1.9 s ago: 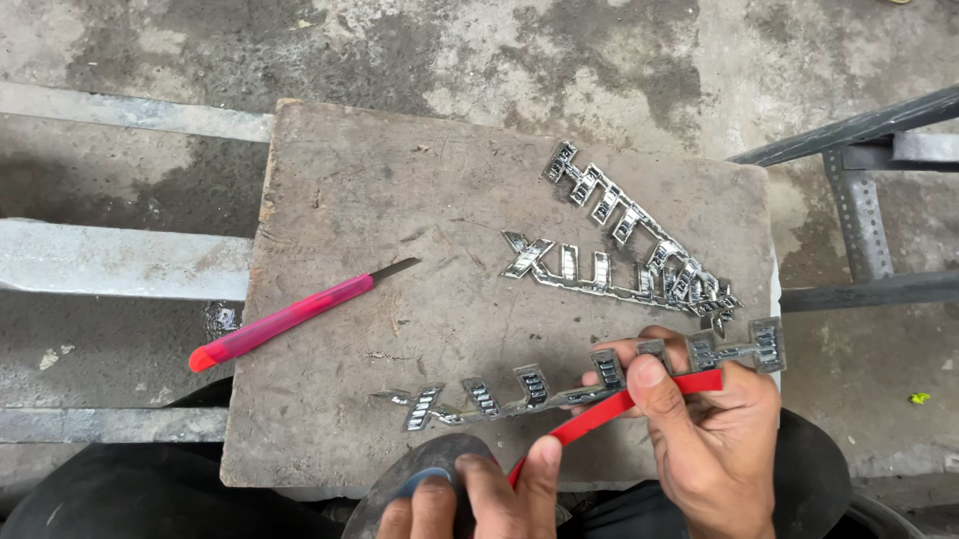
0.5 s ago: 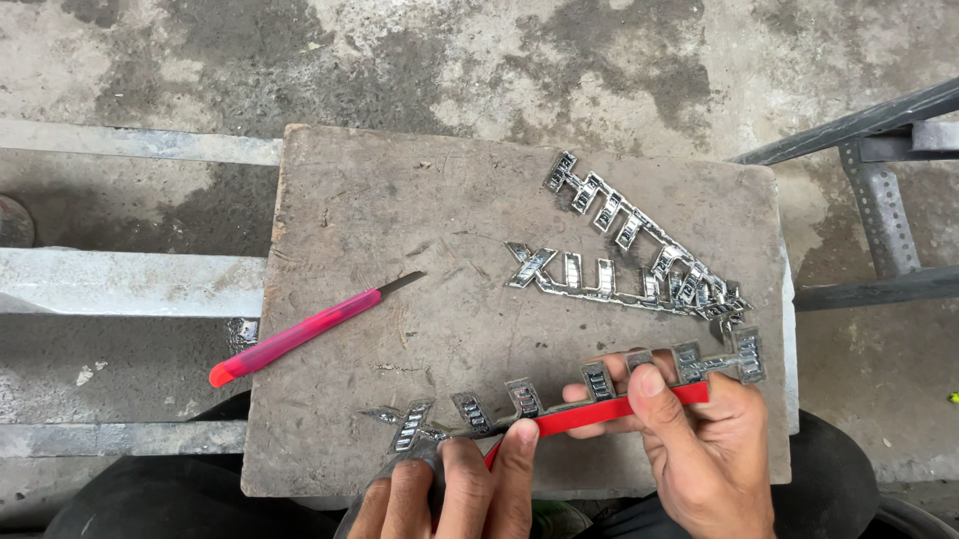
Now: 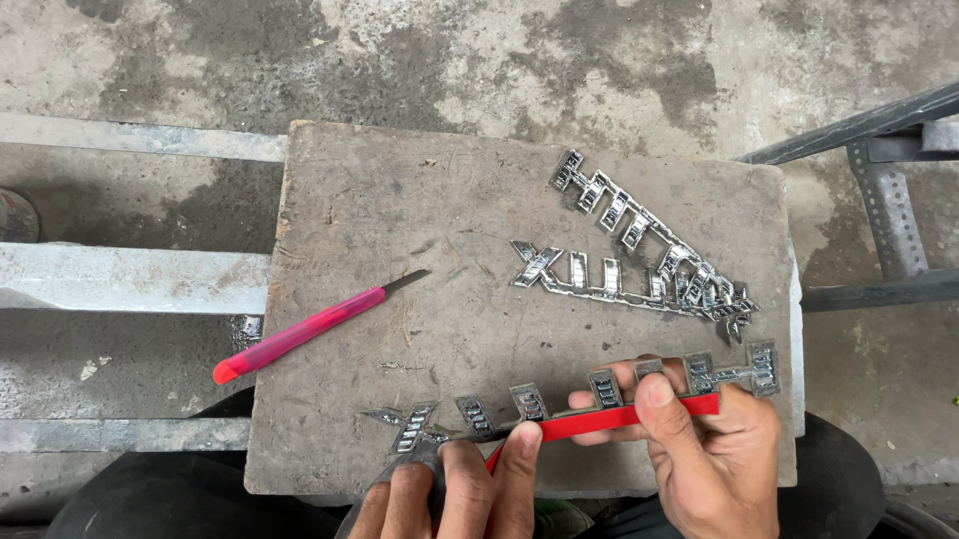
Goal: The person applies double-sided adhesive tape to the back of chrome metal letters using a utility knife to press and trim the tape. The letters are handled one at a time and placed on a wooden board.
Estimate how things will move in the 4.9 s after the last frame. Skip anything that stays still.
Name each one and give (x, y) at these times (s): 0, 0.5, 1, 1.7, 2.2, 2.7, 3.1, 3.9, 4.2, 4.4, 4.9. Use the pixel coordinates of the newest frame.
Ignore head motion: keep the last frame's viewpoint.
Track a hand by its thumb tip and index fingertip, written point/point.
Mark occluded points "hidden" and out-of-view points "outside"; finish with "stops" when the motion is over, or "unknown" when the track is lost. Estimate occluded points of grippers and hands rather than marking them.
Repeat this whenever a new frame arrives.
chrome letter emblem: (581, 404) (576, 395) (556, 360) (555, 358) (550, 355) (541, 351) (538, 344) (673, 386) (682, 394) (684, 400) (677, 390)
roll of double-sided tape: (412, 509) (413, 494) (451, 421) (444, 420) (434, 419) (441, 418) (448, 417) (456, 494) (445, 499) (439, 500) (475, 503)
left hand: (517, 456)/(527, 422) (490, 439)/(516, 405) (477, 429)/(505, 363) (469, 426)/(497, 361) (481, 435)/(484, 366) (469, 436)/(475, 363) (454, 457)/(480, 359) (530, 477)/(545, 439) (528, 478)/(545, 439) (525, 477)/(537, 434) (523, 471)/(523, 432)
right hand: (657, 386)/(628, 386) (649, 376)/(616, 377) (554, 390)/(562, 341) (605, 363)/(576, 359) (630, 357)/(584, 333) (537, 371)/(548, 325) (523, 368)/(562, 302) (653, 406)/(713, 355) (658, 412)/(721, 361) (661, 411)/(719, 366) (649, 405)/(701, 348)

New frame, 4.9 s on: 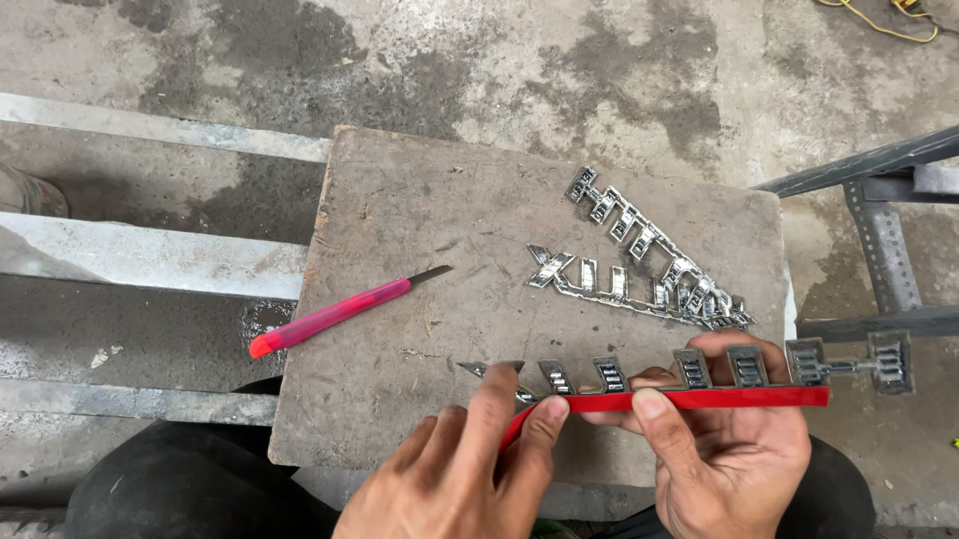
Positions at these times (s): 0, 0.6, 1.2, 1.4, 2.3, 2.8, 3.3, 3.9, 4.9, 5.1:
chrome letter emblem: (677, 376) (678, 365) (672, 367) (714, 367) (774, 398) (786, 419) (784, 417) (808, 430) (752, 392) (730, 385)
roll of double-sided tape: (487, 472) (490, 465) (493, 458) (494, 455) (479, 494) (472, 489) (497, 469) (519, 503) (500, 520) (485, 498)
left hand: (533, 445)/(534, 410) (488, 448)/(564, 391) (497, 445)/(565, 395) (523, 455)/(566, 408) (574, 470)/(525, 473) (570, 464)/(518, 464) (578, 466)/(530, 468) (560, 454)/(542, 422) (532, 445)/(518, 444) (509, 436)/(498, 436)
right hand: (651, 390)/(701, 341) (658, 380)/(677, 328) (599, 396)/(661, 326) (625, 400)/(690, 334) (683, 421)/(768, 361) (690, 434)/(776, 373) (700, 428)/(780, 373) (705, 425)/(762, 369) (722, 429)/(856, 320) (758, 426)/(884, 319)

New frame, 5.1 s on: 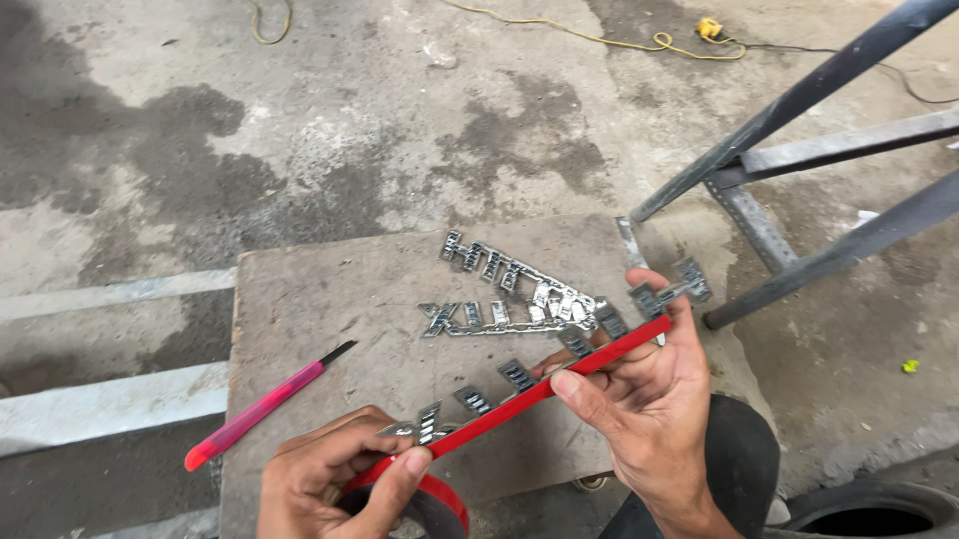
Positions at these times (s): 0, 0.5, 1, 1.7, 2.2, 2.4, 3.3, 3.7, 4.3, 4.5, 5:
chrome letter emblem: (557, 356) (545, 365) (535, 375) (592, 386) (573, 402) (567, 409) (534, 440) (518, 437) (510, 439) (507, 440) (508, 447)
roll of double-sided tape: (405, 517) (407, 499) (398, 495) (430, 530) (410, 527) (400, 522) (380, 428) (370, 401) (360, 405) (360, 405) (333, 413)
left hand: (415, 456)/(407, 460) (405, 445)/(397, 445) (395, 439)/(384, 442) (437, 459)/(428, 468) (413, 474)/(407, 479) (405, 478)/(399, 476) (420, 483)/(432, 455) (392, 495)/(398, 435) (299, 379)/(292, 363) (298, 394)/(288, 374) (318, 404)/(295, 372)
right hand: (567, 378)/(632, 275) (615, 357)/(652, 271) (650, 342)/(640, 314) (481, 447)/(498, 429) (546, 420)/(539, 406) (567, 416)/(563, 398) (564, 485)/(571, 417) (476, 492)/(452, 464) (460, 492)/(429, 463) (453, 492)/(428, 463) (420, 492)/(414, 459)

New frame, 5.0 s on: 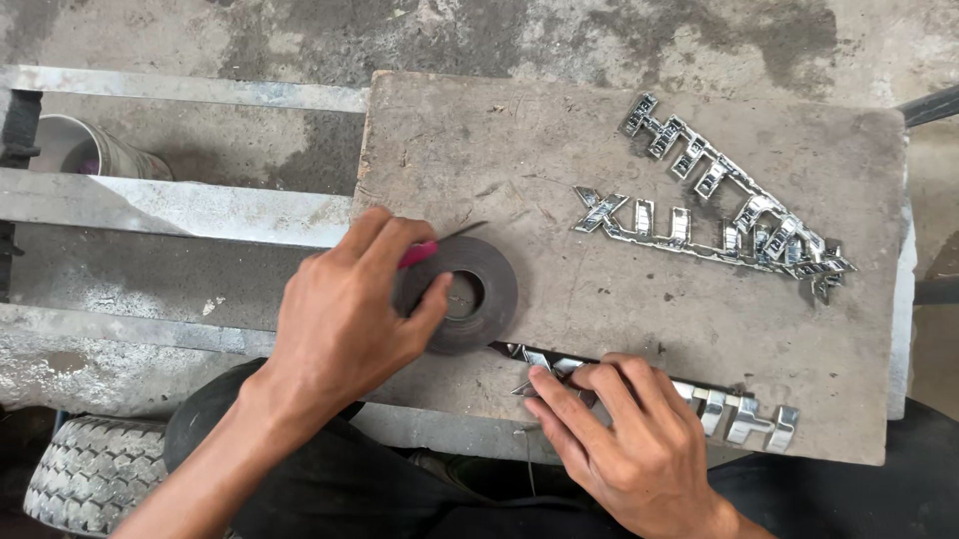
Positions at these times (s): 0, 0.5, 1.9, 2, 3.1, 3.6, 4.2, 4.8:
pink utility knife: (375, 269) (465, 436) (467, 456) (464, 452) (505, 434) (508, 431) (496, 437) (499, 435)
left hand: (446, 281)/(426, 236) (482, 420)/(489, 375) (483, 438)/(466, 400) (483, 442)/(459, 404) (545, 417)/(521, 397) (541, 411)/(524, 387) (512, 420)/(515, 384) (513, 416)/(516, 383)
right hand: (534, 406)/(539, 372) (545, 406)/(535, 366) (540, 412)/(535, 372) (540, 410)/(536, 370) (552, 416)/(535, 380) stops

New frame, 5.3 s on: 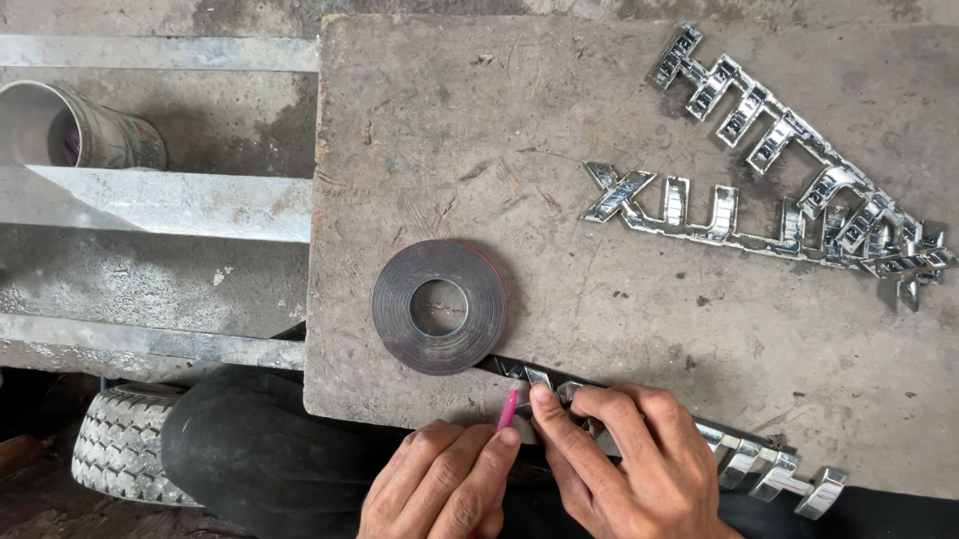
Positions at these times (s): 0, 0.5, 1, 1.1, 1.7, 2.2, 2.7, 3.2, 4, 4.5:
chrome letter emblem: (689, 439) (692, 445) (700, 458) (700, 463) (653, 423) (692, 476) (672, 467) (661, 462) (681, 447) (669, 444)
roll of double-sided tape: (437, 307) (437, 307) (200, 225) (315, 243) (386, 256) stops
pink utility knife: (489, 472) (429, 408) (231, 350) (327, 357) (466, 466) (497, 431) (485, 418) (483, 418) (407, 439) (377, 415)
left hand: (494, 453)/(502, 424) (436, 418)/(454, 379) (311, 313)/(294, 294) (355, 327)/(343, 309) (504, 451)/(507, 439) (521, 416)/(531, 405) (510, 404)/(511, 386) (510, 391)/(510, 383) (458, 390)/(437, 370) (456, 403)/(440, 372)
right hand: (557, 425)/(538, 393) (550, 416)/(541, 393) (546, 430)/(538, 406) (549, 434)/(538, 414) (741, 506)/(781, 486) (576, 444)/(583, 408) (556, 423)/(560, 397) (593, 402)/(599, 391) (574, 464)/(564, 426) (571, 461)/(582, 442)

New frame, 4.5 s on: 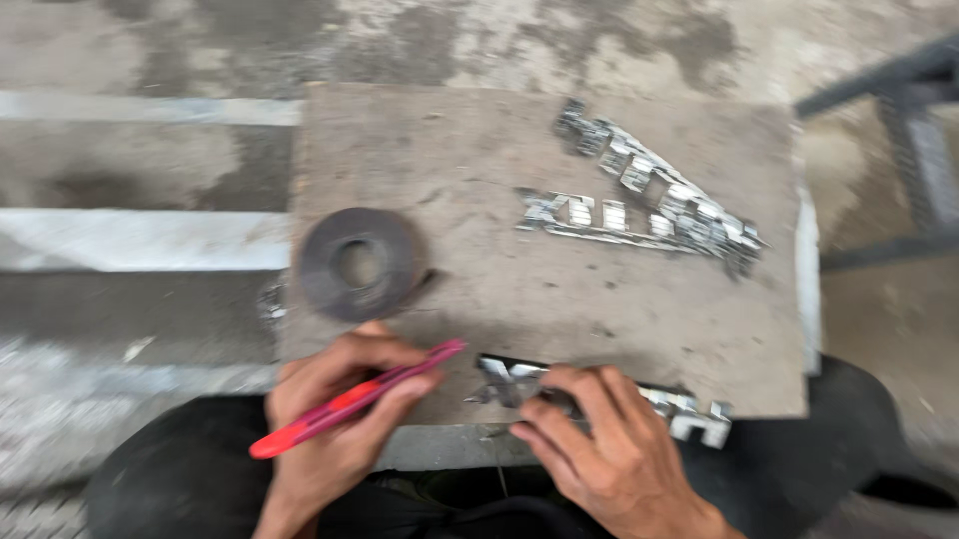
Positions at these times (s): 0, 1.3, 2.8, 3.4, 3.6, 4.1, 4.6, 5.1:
chrome letter emblem: (602, 401) outside outside outside outside (596, 532) (670, 453) hidden
pink utility knife: (360, 398) (625, 484) outside outside (560, 536) (404, 508) (224, 383) (256, 306)
left hand: (429, 382)/(413, 357) (760, 533)/(722, 492) outside/(618, 536) outside/(599, 525) outside/(594, 520) (476, 508)/(445, 479) (285, 343)/(301, 332) (297, 298)/(293, 274)
right hand: (528, 434)/(535, 411) (743, 530)/(779, 536) outside outside outside (686, 512)/(718, 516) (701, 456)/(743, 462) (741, 412)/(748, 421)

